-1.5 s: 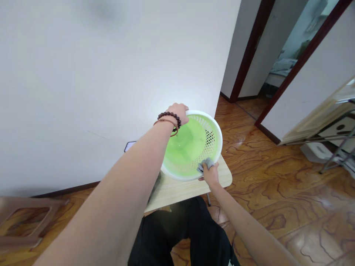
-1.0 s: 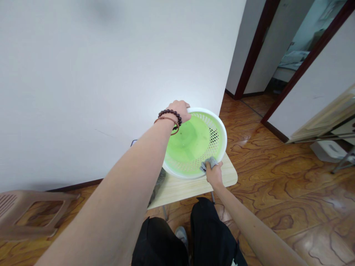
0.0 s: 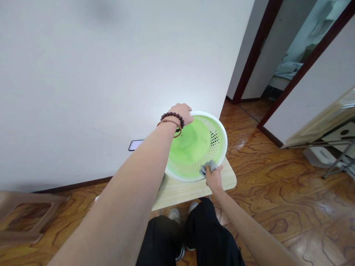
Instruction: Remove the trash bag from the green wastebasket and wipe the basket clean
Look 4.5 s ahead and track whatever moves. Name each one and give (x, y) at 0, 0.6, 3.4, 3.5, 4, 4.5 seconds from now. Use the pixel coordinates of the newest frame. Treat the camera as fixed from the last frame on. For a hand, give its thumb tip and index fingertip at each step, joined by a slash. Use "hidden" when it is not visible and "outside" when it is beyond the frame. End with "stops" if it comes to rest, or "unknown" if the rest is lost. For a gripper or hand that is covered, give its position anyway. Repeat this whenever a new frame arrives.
small grey cloth: (209, 167) (206, 170) (211, 166) (200, 171) (216, 162) (204, 169)
right hand: (208, 165)/(214, 164) (205, 167)/(212, 166) (208, 163)/(211, 163) (199, 169)/(198, 171) (210, 164)/(218, 162) (203, 167)/(202, 170)

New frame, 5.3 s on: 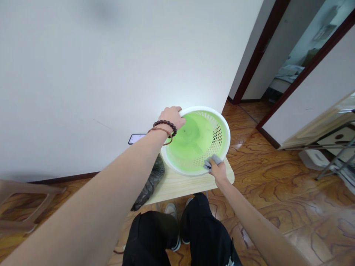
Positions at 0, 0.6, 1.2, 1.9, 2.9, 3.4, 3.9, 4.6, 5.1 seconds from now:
green wastebasket with white rim: (195, 141) (186, 145) (190, 143) (188, 143) (190, 140) (191, 142) (190, 142) (189, 144) (188, 144)
small grey cloth: (212, 162) (212, 151) (214, 148) (202, 169) (209, 159) (195, 170) (212, 156) (218, 142) (203, 164)
left hand: (183, 119)/(181, 115) (184, 121)/(188, 115) (182, 118)/(186, 114) (180, 118)/(183, 113) (182, 116)/(183, 112) (188, 118)/(188, 112) (189, 118)/(188, 113) stops
right hand: (210, 158)/(212, 157) (211, 149)/(215, 145) (212, 149)/(218, 147) (199, 166)/(201, 166) (208, 155)/(214, 151) (196, 166)/(196, 166) (208, 154)/(214, 153) (216, 143)/(229, 137) (202, 160)/(203, 162)

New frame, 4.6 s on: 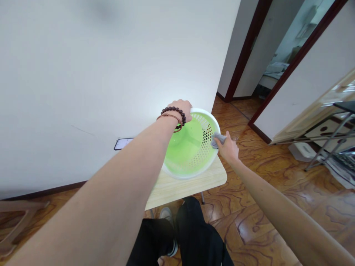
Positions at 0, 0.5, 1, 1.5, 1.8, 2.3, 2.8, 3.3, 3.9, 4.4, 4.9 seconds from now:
small grey cloth: (218, 140) (204, 163) (185, 174) (202, 164) (190, 173) (206, 161) (210, 161) (216, 154) (207, 167) (181, 169) (214, 155)
left hand: (189, 119)/(189, 114) (187, 119)/(186, 114) (186, 118)/(185, 114) (186, 117)/(186, 113) (181, 119)/(182, 115) (186, 116)/(184, 110) (187, 116)/(190, 114) (186, 117)/(186, 114) (188, 118)/(188, 114) stops
right hand: (216, 141)/(228, 134) (202, 160)/(203, 162) (186, 171)/(184, 173) (200, 162)/(202, 163) (189, 170)/(187, 171) (206, 159)/(209, 160) (209, 159)/(207, 160) (216, 154)/(219, 151) (205, 164)/(209, 164) (181, 169)/(180, 170) (214, 153)/(214, 158)

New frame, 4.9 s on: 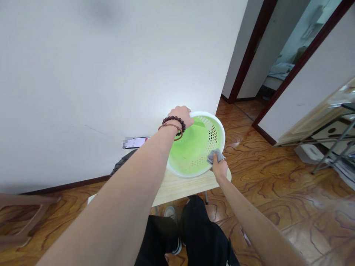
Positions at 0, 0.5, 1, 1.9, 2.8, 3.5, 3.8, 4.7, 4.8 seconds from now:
small grey cloth: (215, 156) (198, 170) (223, 147) (213, 160) (220, 141) (210, 159) (215, 145) (215, 149) (213, 148)
right hand: (215, 154)/(215, 159) (195, 169)/(196, 169) (222, 149)/(225, 149) (210, 160)/(211, 160) (218, 142)/(221, 140) (207, 159)/(209, 159) (214, 148)/(218, 145) (214, 148)/(217, 150) (213, 148)/(216, 150)

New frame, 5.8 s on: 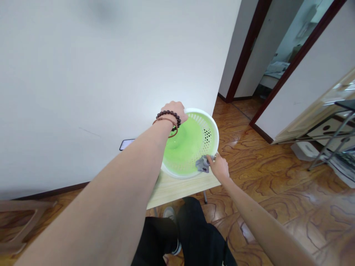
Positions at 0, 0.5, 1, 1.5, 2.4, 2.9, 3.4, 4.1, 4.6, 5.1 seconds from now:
green wastebasket with white rim: (187, 143) (187, 144) (188, 143) (188, 144) (188, 145) (186, 144) (189, 149) (204, 153) (196, 154) (197, 154)
small grey cloth: (203, 163) (203, 165) (212, 158) (213, 153) (195, 172) (200, 171) (209, 173) (218, 180) (219, 175) (217, 173)
left hand: (187, 118)/(183, 114) (185, 118)/(181, 111) (184, 117)/(181, 113) (187, 118)/(182, 113) (189, 119)/(185, 114) (186, 119)/(184, 114) (178, 181)/(175, 175) (200, 183)/(195, 178) (203, 186)/(194, 180) (190, 183)/(185, 176)
right hand: (206, 158)/(211, 159) (203, 162)/(207, 165) (211, 157)/(216, 155) (210, 151)/(217, 148) (195, 168)/(196, 170) (204, 161)/(204, 165) (211, 162)/(214, 164) (218, 171)/(224, 178) (219, 173)/(223, 167) (218, 168)/(224, 164)

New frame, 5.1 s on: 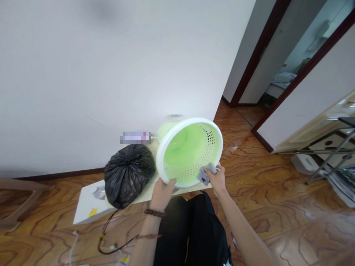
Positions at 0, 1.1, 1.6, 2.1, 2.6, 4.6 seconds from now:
green wastebasket with white rim: (189, 152) (179, 141) stops
small grey cloth: (206, 174) (208, 157) (208, 151) (195, 166) (191, 169) (203, 162)
left hand: (177, 179)/(174, 172) (177, 114)/(180, 110) stops
right hand: (207, 168)/(215, 165) (206, 155)/(208, 154) (208, 146)/(213, 149) (198, 161)/(202, 165) (193, 162)/(199, 164) (201, 158)/(202, 158)

